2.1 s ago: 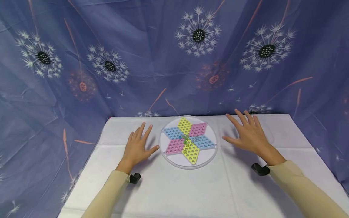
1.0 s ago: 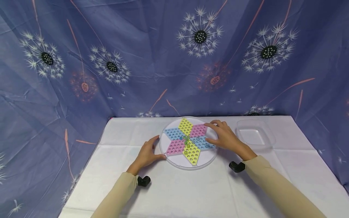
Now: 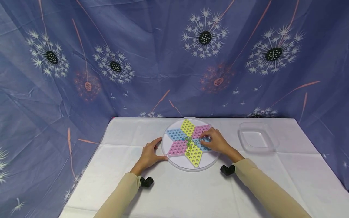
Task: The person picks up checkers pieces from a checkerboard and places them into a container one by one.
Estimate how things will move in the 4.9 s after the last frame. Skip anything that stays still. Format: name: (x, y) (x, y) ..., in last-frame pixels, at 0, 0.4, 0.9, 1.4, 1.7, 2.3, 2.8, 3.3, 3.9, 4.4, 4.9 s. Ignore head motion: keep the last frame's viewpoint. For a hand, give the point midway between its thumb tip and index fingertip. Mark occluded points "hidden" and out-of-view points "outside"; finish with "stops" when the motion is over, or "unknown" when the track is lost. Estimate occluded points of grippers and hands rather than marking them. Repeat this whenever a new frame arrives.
blue glass marble: (200, 140) (200, 140) (200, 141) (201, 136) (202, 132) (204, 130) (213, 126) (231, 125) (249, 126) (248, 127) (246, 131)
right hand: (203, 142) (203, 142) (203, 142) (205, 137) (205, 133) (207, 131) (217, 128) (235, 127) (253, 127) (251, 128) (249, 131)

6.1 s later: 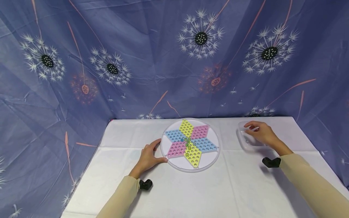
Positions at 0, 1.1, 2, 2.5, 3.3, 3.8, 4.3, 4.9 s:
right hand: (247, 129) (238, 122) (207, 131) (196, 136) (196, 145) stops

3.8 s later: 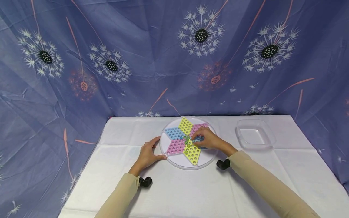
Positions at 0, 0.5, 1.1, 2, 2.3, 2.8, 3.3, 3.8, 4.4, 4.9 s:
blue glass marble: (193, 141) (193, 141) (192, 140) (191, 129) (192, 128) (198, 126) (213, 121) (228, 119) (246, 119) (249, 120)
right hand: (196, 143) (196, 143) (196, 142) (194, 130) (195, 129) (201, 127) (217, 123) (231, 121) (249, 120) (252, 121)

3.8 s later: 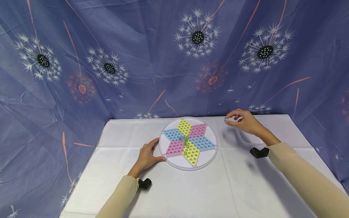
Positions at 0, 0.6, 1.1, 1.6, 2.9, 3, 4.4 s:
blue glass marble: (226, 119) (244, 119) (246, 120) (242, 125) hidden hidden hidden
right hand: (229, 121) (247, 120) (250, 121) (246, 125) (244, 126) (244, 126) (220, 124)

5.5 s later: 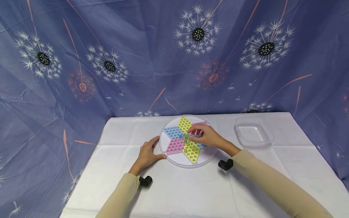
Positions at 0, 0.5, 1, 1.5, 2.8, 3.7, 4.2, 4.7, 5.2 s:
yellow-green glass marble: (186, 151) (186, 151) (186, 151) (185, 149) (186, 147) (186, 138) (189, 136) (199, 131) (220, 124)
right hand: (192, 137) (188, 143) (188, 151) (189, 153) (190, 149) (190, 140) (192, 138) (203, 133) (223, 126)

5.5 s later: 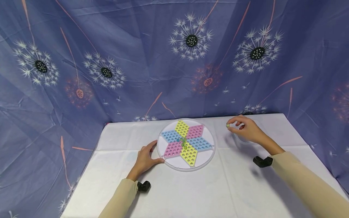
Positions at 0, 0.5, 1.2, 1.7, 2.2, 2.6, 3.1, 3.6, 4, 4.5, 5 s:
yellow-green glass marble: (228, 125) (244, 125) (245, 126) (241, 129) (240, 129) (240, 129) hidden hidden hidden hidden hidden
right hand: (231, 127) (247, 125) (249, 126) (243, 129) (242, 130) (242, 130) (242, 129) (242, 127) (237, 122) (224, 118) (211, 117)

